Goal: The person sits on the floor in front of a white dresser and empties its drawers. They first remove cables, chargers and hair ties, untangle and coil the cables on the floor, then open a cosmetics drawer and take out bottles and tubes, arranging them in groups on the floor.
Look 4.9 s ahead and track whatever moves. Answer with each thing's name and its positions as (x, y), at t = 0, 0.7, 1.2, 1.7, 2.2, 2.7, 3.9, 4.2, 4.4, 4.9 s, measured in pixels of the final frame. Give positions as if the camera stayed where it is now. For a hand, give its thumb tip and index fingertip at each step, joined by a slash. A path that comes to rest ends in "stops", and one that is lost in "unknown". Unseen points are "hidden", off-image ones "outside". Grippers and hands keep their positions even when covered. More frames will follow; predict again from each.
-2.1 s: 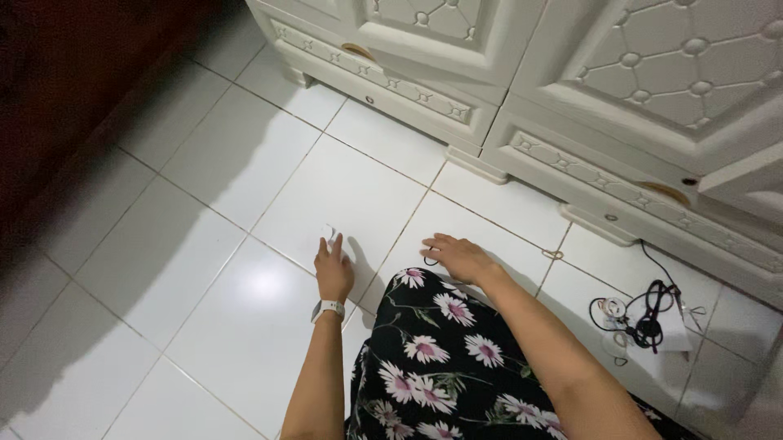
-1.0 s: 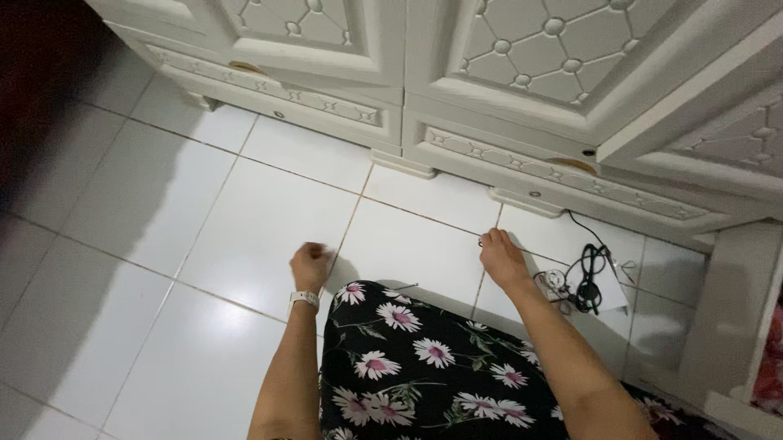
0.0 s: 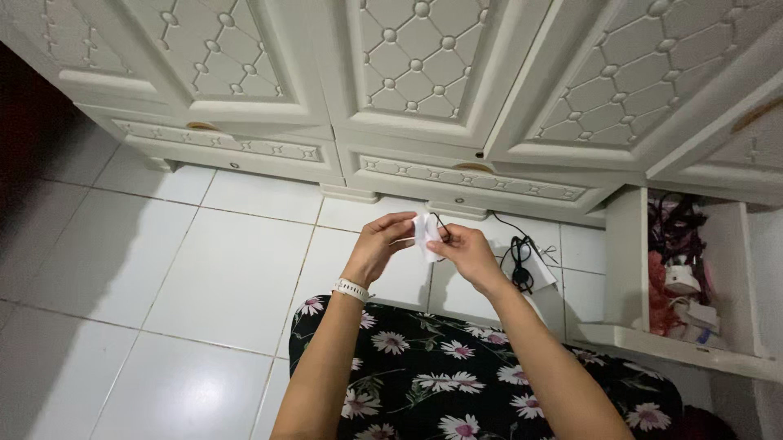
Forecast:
white paper scrap: (428, 236) (489, 250) (493, 265) (499, 276) stops
black hair tie: (440, 229) (495, 236) hidden hidden hidden hidden hidden hidden hidden hidden
thin metal stick: hidden hidden hidden (547, 209) (719, 271) (708, 267) (713, 288) stops
small white drawer of cables: (679, 279) (679, 279) (679, 279) (679, 279) (679, 279) (679, 279) (679, 279) (679, 279) (679, 279) (654, 290)
left hand: (406, 229)/(412, 222) (373, 288)/(375, 283) (421, 262)/(415, 260) (549, 168)/(557, 174) (620, 276)/(618, 280) (696, 275)/(708, 256) (671, 295)/(680, 288) (699, 295)/(706, 273) (707, 288)/(724, 245) (664, 392)/(683, 338)
right hand: (430, 245)/(431, 242) (493, 247)/(491, 251) (489, 249)/(504, 238) (595, 223)/(563, 224) (723, 285)/(708, 276) (723, 275)/(726, 259) (663, 328)/(662, 316) (683, 318)/(689, 302) (731, 312)/outside (775, 400)/outside

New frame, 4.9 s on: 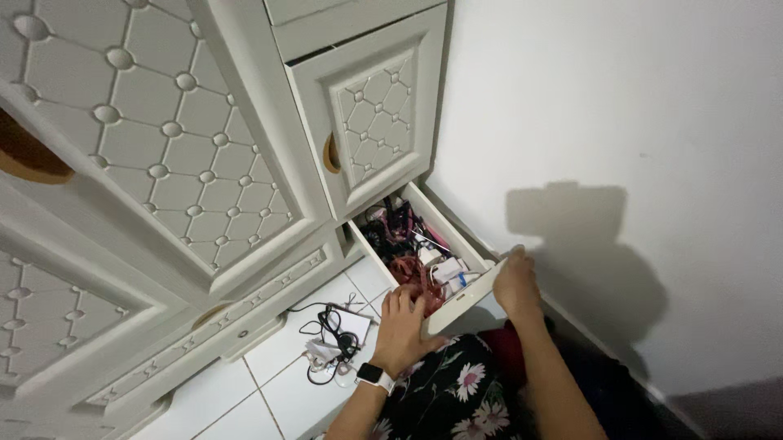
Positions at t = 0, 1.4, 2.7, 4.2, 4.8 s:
small white drawer of cables: (418, 259) (398, 223) (387, 203) (356, 211) hidden
left hand: (443, 341)/(424, 296) (389, 260)/(375, 245) (357, 249)/(360, 233) (151, 363)/(110, 360) outside
right hand: (503, 275)/(518, 248) (427, 233)/(464, 196) (390, 216)/(387, 220) (183, 340)/(177, 317) outside

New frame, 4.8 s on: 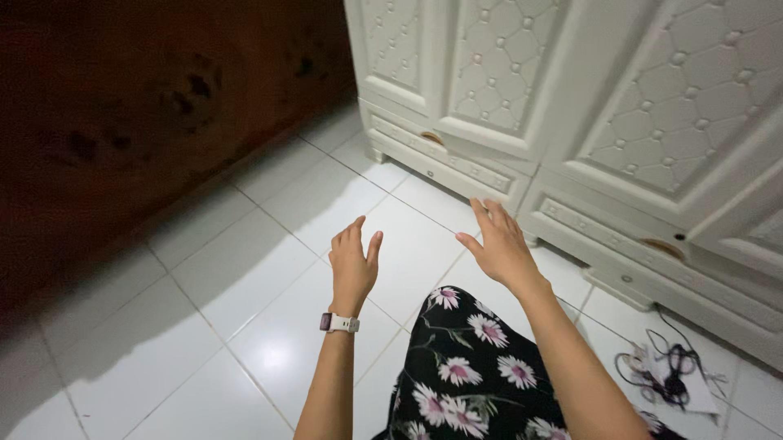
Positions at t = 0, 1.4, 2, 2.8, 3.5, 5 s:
wide white cosmetics drawer: (438, 160) (438, 160) (443, 157) (444, 162) (422, 167) (413, 194)
left hand: (380, 235)/(362, 218) (369, 165)/(343, 148) (433, 132)/(429, 139) (440, 121)/(445, 125) (398, 166)/(401, 176) (369, 202)/(374, 214)
right hand: (459, 236)/(476, 199) (444, 154)/(456, 122) (483, 168)/(483, 159) (484, 163)/(489, 146) (447, 206)/(457, 213) (415, 237)/(431, 248)

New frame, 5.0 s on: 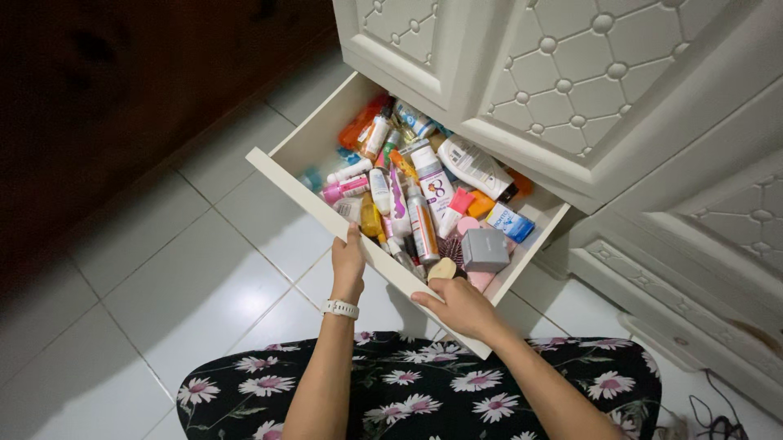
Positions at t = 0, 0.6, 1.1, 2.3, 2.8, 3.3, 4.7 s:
wide white cosmetics drawer: (410, 208) (410, 207) (425, 189) stops
silver pump bottle: (421, 226) (421, 226) (422, 222) (316, 202) (232, 250) (222, 249) (222, 251)
white tube with purple pattern: (398, 203) (398, 203) (398, 203) (398, 203) (398, 203) (398, 203) (339, 167)
left hand: (352, 222)/(359, 232) (352, 217)/(357, 228) (355, 213)/(350, 232) (305, 250)/(285, 231) (247, 272)/(227, 261) (250, 274)/(227, 263) (350, 195)/(345, 185)
right hand: (414, 296)/(434, 303) (413, 294)/(429, 298) (422, 217)/(429, 215) (320, 220)/(322, 191) (237, 262)/(238, 240) (231, 261)/(228, 233) (360, 203)/(360, 176)

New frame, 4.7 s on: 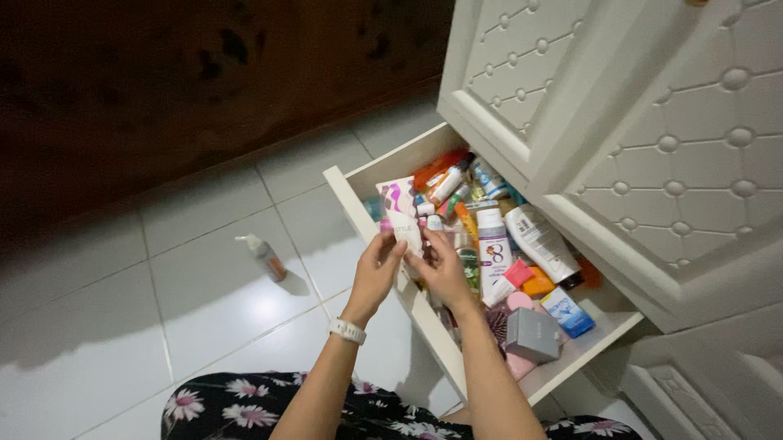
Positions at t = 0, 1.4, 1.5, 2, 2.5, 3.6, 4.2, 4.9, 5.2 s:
white tube with purple pattern: (401, 214) (298, 253) stops
small white roll-on bottle: (434, 225) (434, 225) (434, 225) (434, 225) (430, 232) (288, 229) (258, 280) (271, 280) (273, 284)
left hand: (403, 245)/(401, 233) (309, 262)/(291, 249) (315, 271)/(294, 264) (388, 243)/(385, 239) (445, 262)/(445, 242) (280, 230)/(271, 224) (264, 276)/(256, 278) (285, 277)/(267, 273) (325, 265)/(313, 266)
right hand: (410, 256)/(418, 228) (381, 286)/(386, 246) (380, 286)/(386, 245) (419, 249)/(420, 237) (454, 266)/(455, 249) (439, 251)/(439, 240) (433, 259)/(435, 246) (433, 263)/(434, 252) (453, 259)/(452, 254)

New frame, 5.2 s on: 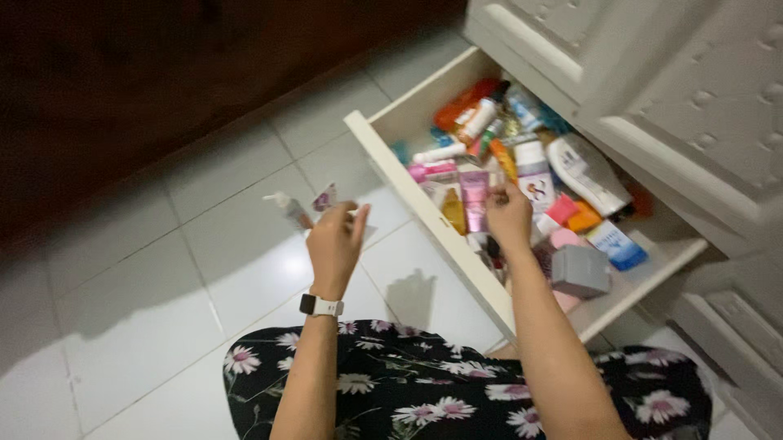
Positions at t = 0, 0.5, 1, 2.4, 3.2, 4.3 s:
small amber bottle: (453, 210) (460, 206) (467, 203) (344, 229) (349, 232) hidden
large white Nivea tube: (535, 181) (531, 180) (530, 179) (534, 164) (530, 172) (434, 129)
left hand: (366, 210)/(353, 212) (465, 207)/(465, 205) (473, 208)/(460, 194) (357, 235)/(338, 224) (455, 221)/(432, 196) (419, 171)/(388, 148)
right hand: (493, 195)/(492, 190) (516, 207)/(549, 184) (509, 207)/(545, 184) (508, 199)/(544, 170) (519, 201)/(554, 174) (490, 186)/(512, 145)

